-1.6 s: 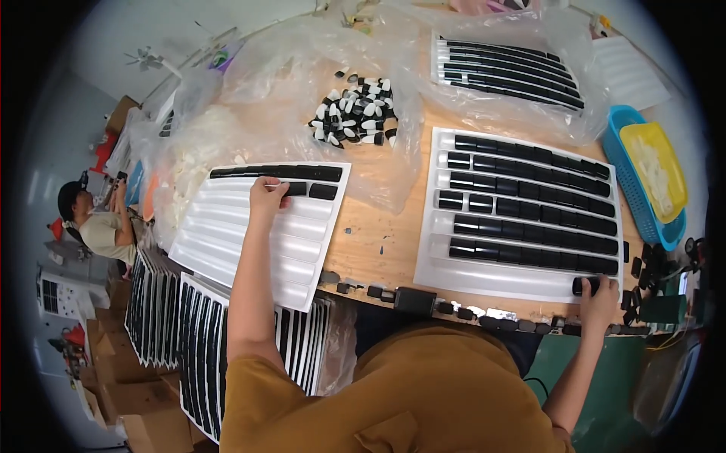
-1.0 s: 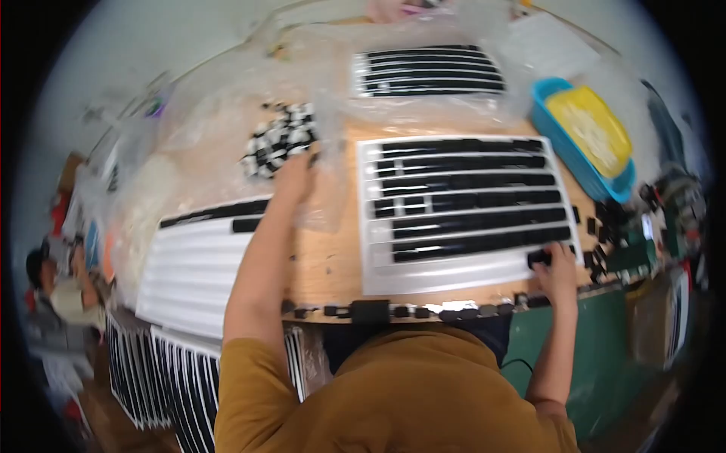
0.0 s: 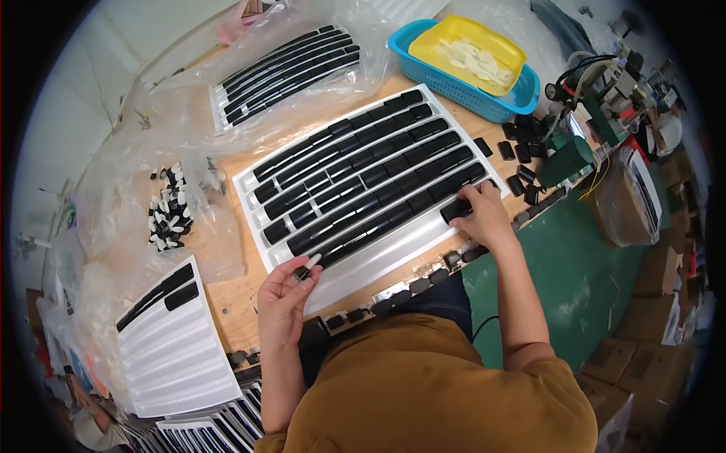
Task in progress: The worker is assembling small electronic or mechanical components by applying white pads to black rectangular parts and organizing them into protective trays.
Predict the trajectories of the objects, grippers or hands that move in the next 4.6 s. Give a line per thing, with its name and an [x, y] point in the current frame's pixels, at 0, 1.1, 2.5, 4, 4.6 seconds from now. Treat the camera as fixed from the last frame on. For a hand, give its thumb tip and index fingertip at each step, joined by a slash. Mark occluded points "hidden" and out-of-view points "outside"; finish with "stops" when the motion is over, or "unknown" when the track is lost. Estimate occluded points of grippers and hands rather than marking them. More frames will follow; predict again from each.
glossy black rectangular case: [455, 210] [379, 272] [281, 277] [157, 310] [157, 310]
glossy black rectangular case: hidden [470, 204] [470, 204] [478, 200] [382, 232]
black cap with white pad: [307, 267] [354, 279] hidden hidden hidden
left hand: [303, 278]/[303, 260] [356, 289]/[356, 267] [280, 286]/[277, 270] [189, 233]/[189, 231] [329, 273]/[331, 253]
right hand: [458, 222]/[465, 199] [378, 282]/[374, 268] [385, 240]/[379, 213] [478, 204]/[493, 182] [389, 234]/[383, 224]

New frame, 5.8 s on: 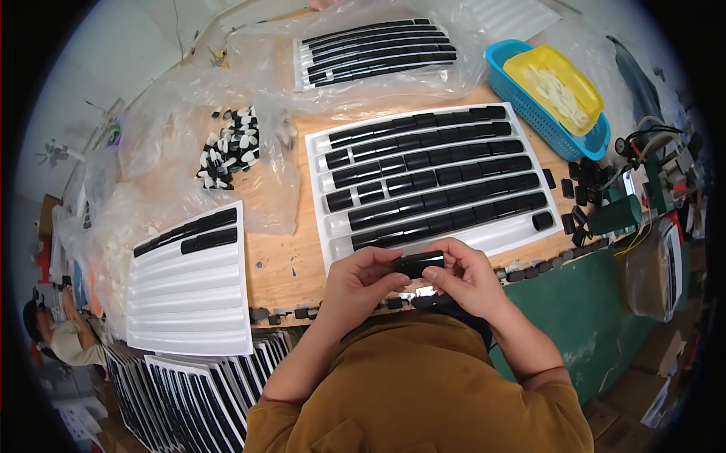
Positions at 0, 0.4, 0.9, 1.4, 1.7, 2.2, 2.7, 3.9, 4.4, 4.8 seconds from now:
glossy black rectangular case: [424, 264] [422, 269] [395, 300] [319, 231] [163, 251] [175, 251] stops
glossy black rectangular case: [542, 221] [542, 221] [542, 221] [542, 221] [542, 221] [540, 222] [540, 222] [425, 261] [393, 307] [392, 315]
black cap with white pad: hidden hidden hidden hidden hidden hidden [225, 168] [399, 264] hidden hidden
left hand: [401, 278]/[401, 253] [397, 277]/[397, 252] [348, 225]/[382, 214] [317, 242]/[318, 220] [158, 248]/[155, 248] [198, 201]/[196, 196] [238, 176]/[231, 178] [400, 276]/[405, 247] [363, 241]/[377, 218] [354, 242]/[375, 227]
right hand: [429, 271]/[425, 255] [425, 271]/[421, 259] [395, 308]/[391, 300] [463, 227]/[462, 197] [549, 212]/[562, 206] [535, 221]/[553, 211] [536, 225]/[554, 215] [428, 268]/[424, 254] [398, 318]/[390, 301] [384, 332]/[379, 315]

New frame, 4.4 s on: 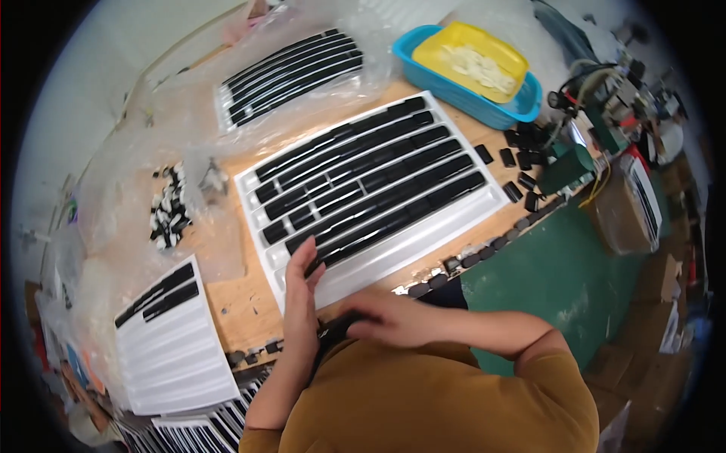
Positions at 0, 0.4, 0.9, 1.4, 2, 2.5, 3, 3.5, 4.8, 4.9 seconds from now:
glossy black rectangular case: [340, 325] [341, 333] [143, 296] [140, 320] stops
glossy black rectangular case: [311, 265] [311, 265] [311, 265] [311, 262] [341, 228] [358, 228] [362, 235] [403, 226] [472, 176] [468, 175]
left hand: [295, 270]/[310, 243] [286, 273]/[307, 252] [142, 305]/[136, 295] [135, 319]/[135, 322] [179, 227]/[175, 218] [186, 238]/[175, 233] [279, 247]/[280, 241] outside unknown
right hand: [352, 332]/[342, 318] [345, 348]/[337, 333] [325, 267]/[311, 247] [327, 263]/[318, 253] [350, 236]/[346, 221] [365, 233]/[359, 218] [367, 236]/[361, 227] [408, 235]/[407, 222] [475, 184]/[477, 172] [469, 185]/[471, 171]

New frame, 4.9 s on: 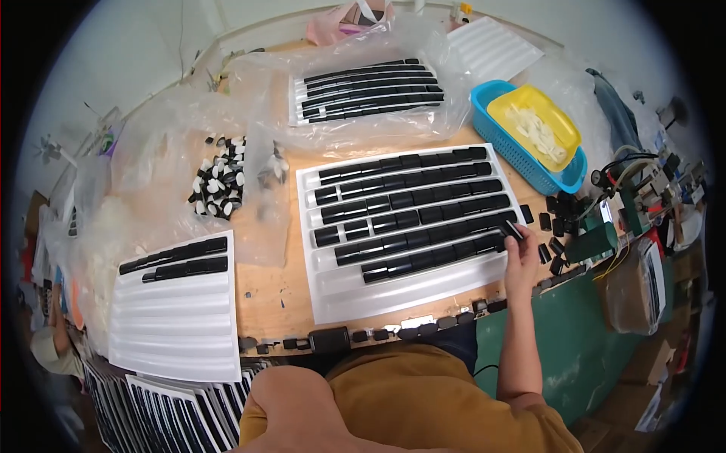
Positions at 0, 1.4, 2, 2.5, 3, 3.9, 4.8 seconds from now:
glossy black rectangular case: [512, 231] [396, 299] [366, 348] [335, 305] [342, 305] stops
clear plastic bag of padded caps: [214, 174] [214, 174] [214, 174] [214, 174] [214, 174] [220, 171] [222, 157]
left hand: outside [378, 310]/[380, 285] [325, 308]/[347, 282] [328, 310]/[324, 295] [248, 230]/[248, 222] [199, 162]/[187, 171] [189, 163]/[192, 166]
right hand: [510, 240]/[514, 228] [405, 303]/[396, 288] [376, 353]/[362, 340] [384, 278]/[381, 254] [389, 278]/[387, 267] [216, 141]/[215, 102] [262, 64]/[265, 65]

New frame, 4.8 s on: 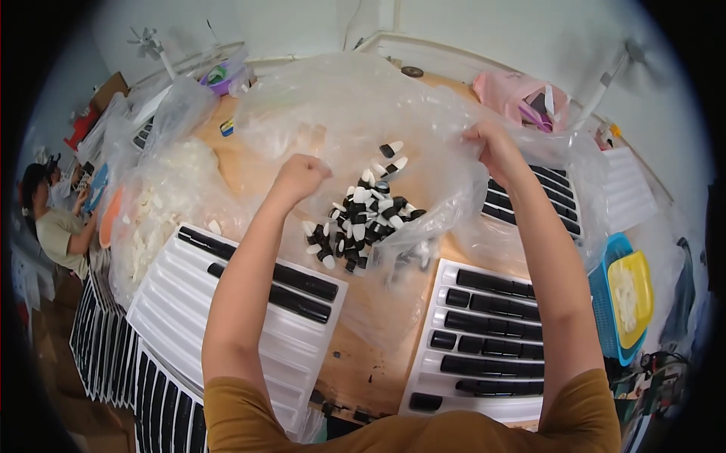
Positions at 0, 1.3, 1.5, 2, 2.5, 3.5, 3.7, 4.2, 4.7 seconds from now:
black cap with white pad: hidden hidden hidden hidden hidden hidden [372, 296] [393, 379] [425, 401]
clear plastic bag of padded caps: [369, 193] [373, 184] [382, 194] [362, 207] stops
left hand: [326, 176]/[325, 179] [298, 103]/[301, 115] [297, 83]/[298, 103] [234, 76]/[234, 78] [339, 208]/[343, 205] [371, 291]/[369, 281] [374, 302]/[371, 293] [390, 387]/[390, 370] [417, 405]/[426, 394]
right hand: [469, 124]/[462, 118] [480, 42]/[475, 59] [506, 54]/[544, 49] [474, 233]/[468, 204] [495, 330]/[496, 318] [432, 403]/[439, 393] [433, 403]/[439, 392] [438, 403]/[441, 396] [475, 385]/[480, 378]

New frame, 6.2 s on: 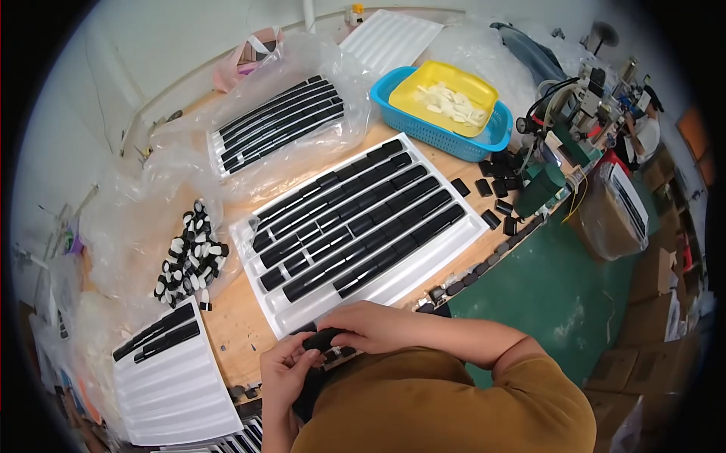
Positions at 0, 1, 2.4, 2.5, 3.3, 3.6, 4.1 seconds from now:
glossy black rectangular case: [326, 337] [309, 329] [339, 313] [340, 314] [337, 325] [337, 325] hidden
glossy black rectangular case: [347, 284] [347, 284] [347, 284] [347, 284] [348, 286] [348, 284] [347, 312]
black cap with white pad: [205, 300] [205, 300] [205, 300] [205, 300] [277, 304] [307, 313] [326, 323]
left hand: [316, 351]/[313, 333] [301, 340]/[297, 325] [203, 300]/[201, 294] [203, 307]/[199, 298] [275, 312]/[268, 294] [306, 321]/[302, 304] [331, 333]/[324, 312]
right hand: [338, 342]/[322, 330] [319, 330]/[308, 313] [346, 317]/[339, 305] [346, 314]/[344, 301] [357, 293]/[345, 274] [355, 290]/[352, 278] [350, 315]/[342, 307]

